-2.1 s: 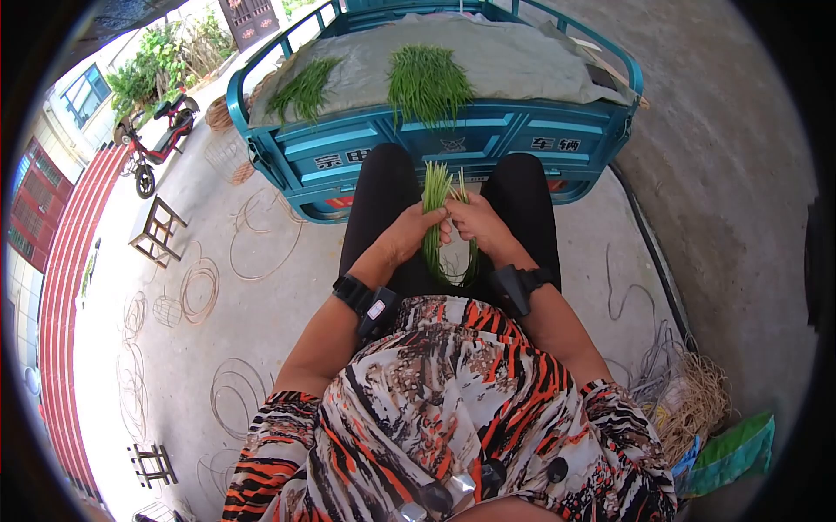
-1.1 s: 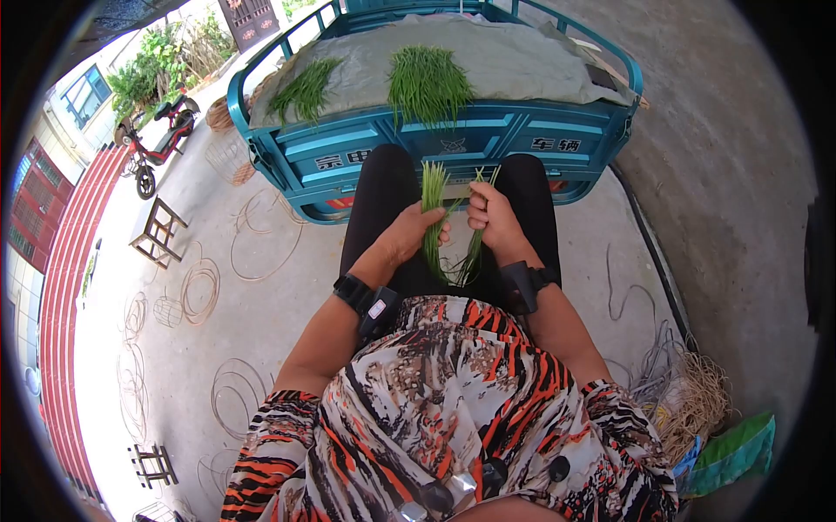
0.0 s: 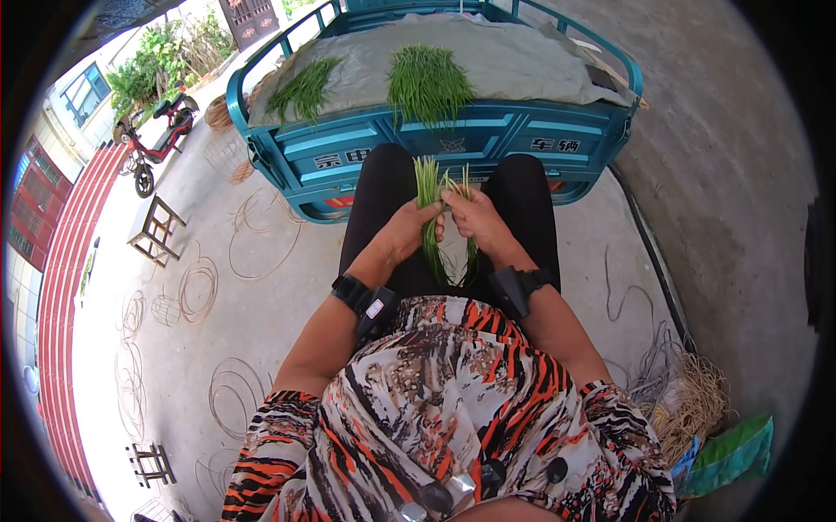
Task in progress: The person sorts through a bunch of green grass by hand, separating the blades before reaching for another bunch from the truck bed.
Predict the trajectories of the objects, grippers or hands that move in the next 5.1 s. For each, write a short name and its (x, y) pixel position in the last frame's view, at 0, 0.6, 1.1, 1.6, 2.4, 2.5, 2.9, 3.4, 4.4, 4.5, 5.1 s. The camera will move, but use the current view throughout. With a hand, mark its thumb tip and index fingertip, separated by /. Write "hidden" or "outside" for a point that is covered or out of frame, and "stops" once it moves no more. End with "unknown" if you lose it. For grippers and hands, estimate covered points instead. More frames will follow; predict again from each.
left hand: (439, 203)/(444, 207) (437, 202)/(441, 208) (438, 205)/(441, 210) (447, 211)/(453, 216) (443, 207)/(448, 212) (443, 207)/(448, 213) (448, 213)/(453, 216) (446, 213)/(449, 215) (450, 218)/(452, 219) stops
right hand: (448, 193)/(449, 200) (490, 175)/(481, 180) (520, 165)/(510, 170) (454, 187)/(450, 192) (503, 169)/(489, 176) (497, 169)/(483, 177) (448, 190)/(445, 200) (455, 189)/(460, 200) stops

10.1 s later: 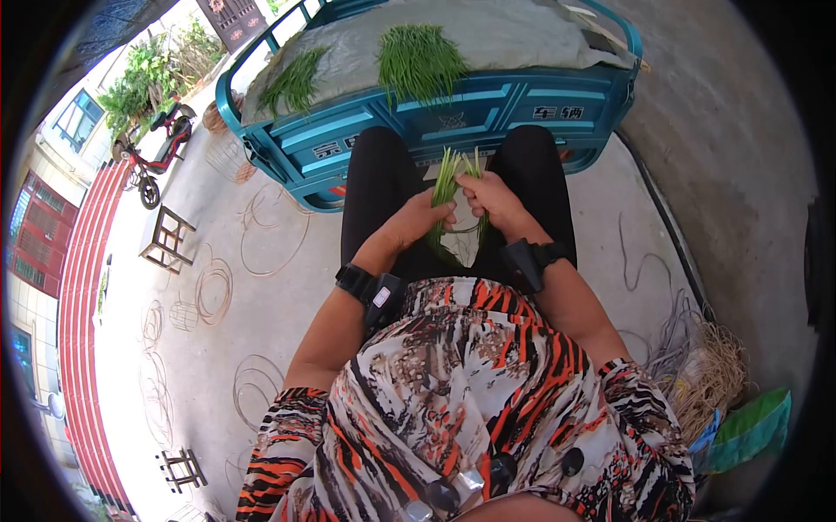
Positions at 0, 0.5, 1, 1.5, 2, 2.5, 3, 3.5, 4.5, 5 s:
left hand: (454, 207)/(454, 208) (454, 206)/(454, 207) (454, 207)/(454, 208) (454, 207)/(454, 208) (454, 208)/(454, 209) (452, 208)/(452, 209) (454, 208)/(457, 205) (451, 199)/(457, 199) (438, 179)/(448, 185) (439, 180)/(447, 184)

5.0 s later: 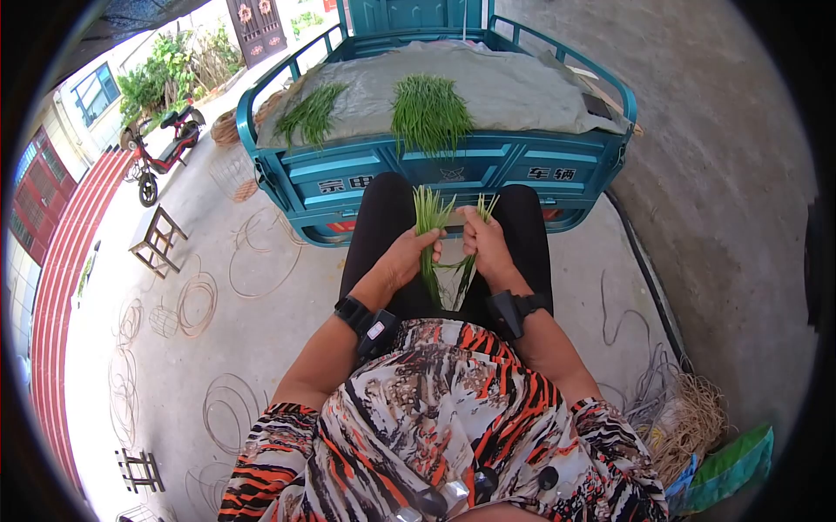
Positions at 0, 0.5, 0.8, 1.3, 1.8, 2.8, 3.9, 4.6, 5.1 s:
bunch of green grass: (428, 241) (433, 241) (432, 242) (432, 242) (433, 237) (452, 244) (460, 246) (472, 238) (460, 246)
right hand: (470, 208)/(461, 213) (459, 211)/(449, 219) (458, 212)/(449, 221) (456, 212)/(448, 222) (489, 197)/(473, 203) (463, 208)/(455, 215) (456, 212)/(449, 222) (504, 194)/(490, 198) (445, 221)/(443, 233)

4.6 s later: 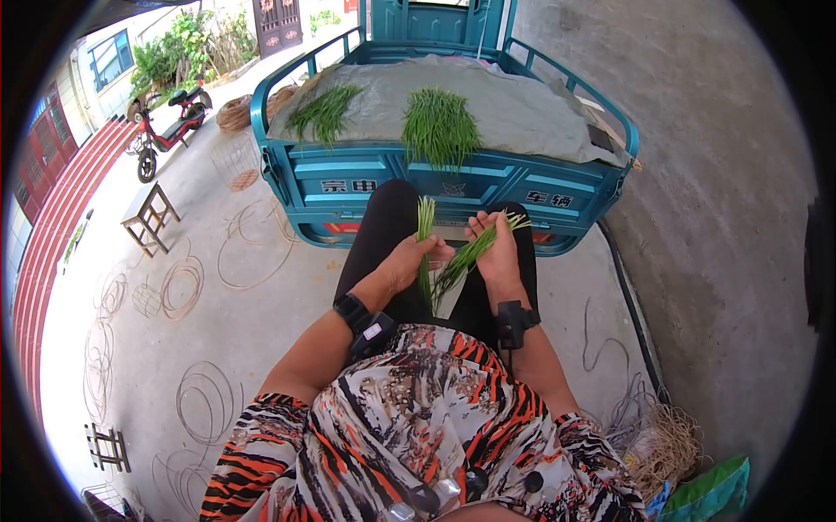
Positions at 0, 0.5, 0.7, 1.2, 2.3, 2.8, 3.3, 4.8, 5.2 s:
left hand: (434, 234)/(442, 244) (446, 248)/(450, 260) (444, 243)/(449, 253) (436, 238)/(445, 242) stops
right hand: (505, 213)/(492, 216) (447, 233)/(444, 244) (453, 228)/(450, 241) (457, 227)/(452, 235) (455, 228)/(447, 234) (456, 229)/(446, 233) (464, 223)/(454, 234) (453, 231)/(449, 241) (459, 227)/(451, 234)

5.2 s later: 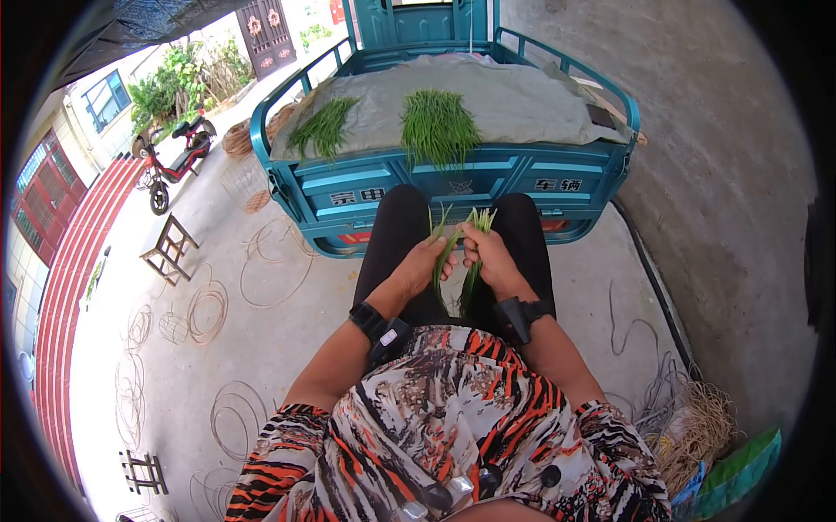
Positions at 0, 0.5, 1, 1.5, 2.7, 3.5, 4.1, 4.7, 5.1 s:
bunch of green grass: (473, 257) (466, 256) (476, 256) (469, 255) (456, 259) (470, 252) (421, 192) (387, 113) (389, 139)
left hand: (444, 236)/(454, 247) (456, 251)/(457, 267) (455, 251)/(462, 260) (454, 243)/(454, 251) (468, 263)/(468, 273) (472, 262)/(476, 270) (441, 155)/(446, 165) (396, 85)/(397, 91) (384, 103)/(380, 108)
right hand: (465, 225)/(458, 232) (446, 240)/(444, 249) (473, 219)/(463, 225) (481, 215)/(472, 223) (501, 203)/(475, 202) (485, 217)/(473, 227) (500, 210)/(478, 210) (533, 210)/(519, 201) (536, 210)/(521, 203)

